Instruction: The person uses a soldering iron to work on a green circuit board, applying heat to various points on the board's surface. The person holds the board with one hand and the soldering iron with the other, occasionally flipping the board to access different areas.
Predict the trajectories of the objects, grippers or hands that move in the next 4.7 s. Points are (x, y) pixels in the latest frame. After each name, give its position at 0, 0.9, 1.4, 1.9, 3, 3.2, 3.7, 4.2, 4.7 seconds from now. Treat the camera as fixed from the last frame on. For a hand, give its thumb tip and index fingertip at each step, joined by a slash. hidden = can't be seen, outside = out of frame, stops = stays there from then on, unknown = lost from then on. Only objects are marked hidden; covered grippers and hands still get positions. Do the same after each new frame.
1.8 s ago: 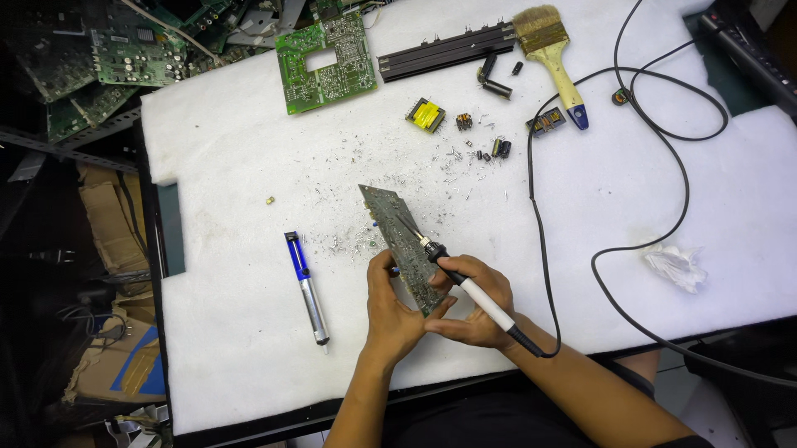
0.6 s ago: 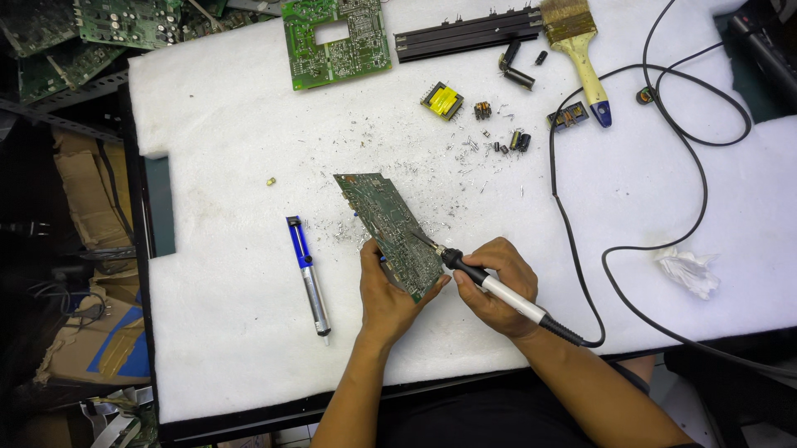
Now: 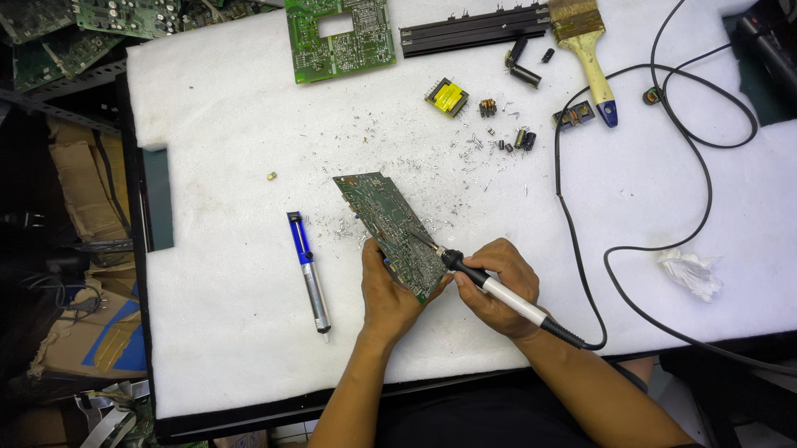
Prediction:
white and black corded soldering iron: (497, 289) (492, 293) (488, 293) (468, 235) (493, 236) (492, 235) (488, 238) (455, 252) (454, 280)
right hand: (457, 267)/(466, 264) (453, 269)/(458, 265) (449, 270)/(452, 262) (424, 238)/(433, 225) (447, 232)/(449, 223) (446, 230)/(447, 221) (443, 234)/(446, 225) (415, 253)/(420, 240) (419, 270)/(418, 254)

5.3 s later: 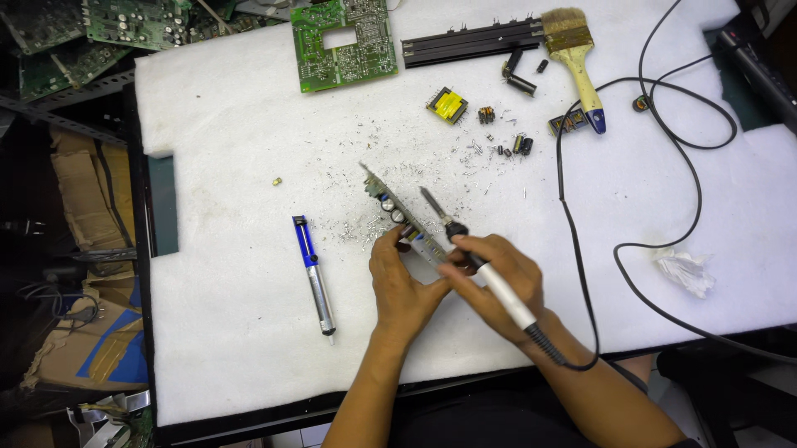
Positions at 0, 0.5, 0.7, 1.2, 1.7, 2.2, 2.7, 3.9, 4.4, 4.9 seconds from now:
green and brown circuit board: (407, 221) (444, 189) (446, 186) (448, 186) (445, 187) (427, 197) (422, 201) (400, 226) (393, 236) (384, 238)
white and black corded soldering iron: (494, 281) (545, 212) (547, 210) (541, 206) (547, 210) (524, 246) (511, 257) (481, 286) (468, 297) (470, 298)
left hand: (458, 269)/(403, 231) (449, 233)/(400, 176) (449, 229)/(387, 154) (445, 224)/(398, 160) (447, 227)/(403, 183) (470, 257)/(410, 215) (469, 258)/(402, 218) (444, 267)/(374, 227) (442, 278)/(371, 230) (443, 282)/(363, 243)
right hand: (439, 264)/(455, 235) (498, 197)/(510, 176) (500, 194)/(513, 175) (504, 186)/(512, 171) (503, 193)/(515, 175) (473, 235)/(496, 207) (465, 246)/(485, 221) (437, 273)/(449, 246) (422, 286)/(430, 260) (421, 305)/(432, 260)

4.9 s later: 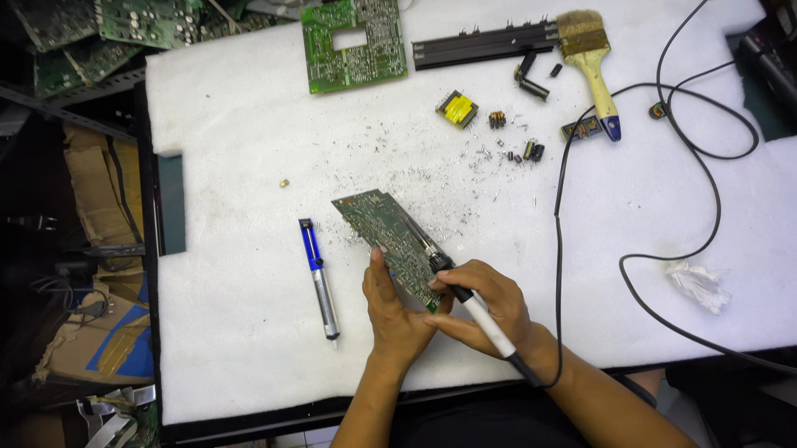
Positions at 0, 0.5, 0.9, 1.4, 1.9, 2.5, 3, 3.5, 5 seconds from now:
white and black corded soldering iron: (477, 310) (520, 232) (509, 218) (513, 205) (512, 203) (509, 204) (510, 204) (510, 204) (512, 217)
left hand: (449, 291)/(369, 250) (448, 293)/(365, 254) (448, 297)/(361, 259) stops
right hand: (426, 315)/(439, 271) (493, 225)/(477, 215) (497, 210)/(473, 212) (505, 195)/(481, 207) (498, 196)/(476, 211) (493, 199)/(471, 207) (491, 200)/(470, 209) (490, 200)/(470, 208) (475, 217)/(470, 220)

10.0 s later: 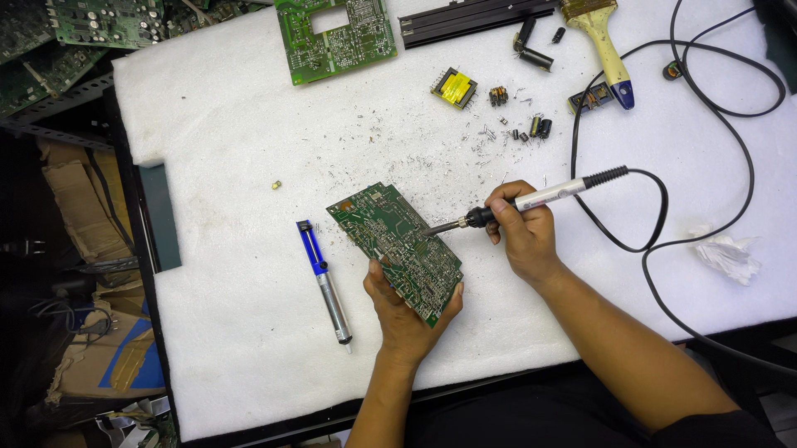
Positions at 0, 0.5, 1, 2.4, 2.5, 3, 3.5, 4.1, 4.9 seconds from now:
white and black corded soldering iron: (529, 200) (533, 221) (529, 233) (526, 238) (525, 240) (517, 268) (532, 203) (528, 180) (519, 181)
left hand: (455, 290)/(366, 264) (463, 284)/(375, 253) (463, 283)/(375, 252) (461, 284)/(370, 250) (461, 284)/(371, 249) (465, 278)/(378, 249) (457, 290)/(372, 255) (427, 322)/(414, 286) (440, 320)/(429, 287)
right hand: (495, 199)/(488, 205) (494, 212)/(490, 217) (489, 224)/(487, 226) (479, 228)/(484, 229) (479, 230)/(485, 229) (472, 250)/(479, 246) (497, 201)/(493, 204) (506, 182)/(494, 191) (496, 185)/(486, 196)

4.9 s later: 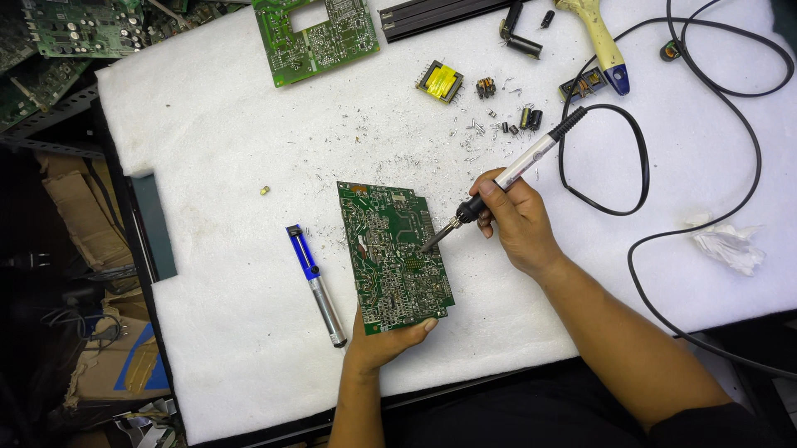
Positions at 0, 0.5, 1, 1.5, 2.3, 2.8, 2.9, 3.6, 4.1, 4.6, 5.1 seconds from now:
green and brown circuit board: (395, 258) (395, 259) (397, 261) (399, 264) (391, 261) (393, 257) (391, 251) (403, 186) (388, 201) (386, 206) (382, 209)
white and black corded soldering iron: (507, 178) (508, 179) (509, 178) (511, 181) (514, 191) (525, 204) (532, 201) (507, 214) (506, 211) (504, 212) (498, 214)
left hand: (433, 322)/(421, 288) (435, 322)/(423, 287) (437, 324)/(423, 286) (439, 325)/(425, 290) (432, 322)/(412, 288) (438, 313)/(413, 280) (439, 313)/(407, 273) (420, 251)/(376, 199) (404, 254)/(294, 177) (396, 243)/(310, 170) (391, 243)/(302, 178)
right hand: (483, 184)/(474, 194) (482, 186)/(473, 195) (483, 186)/(474, 196) (483, 193)/(471, 204) (483, 208)/(470, 212) (490, 213)/(477, 215) (493, 208)/(478, 202) (459, 228)/(478, 180) (459, 225)/(468, 186) (454, 227)/(461, 191) (449, 226)/(456, 188)

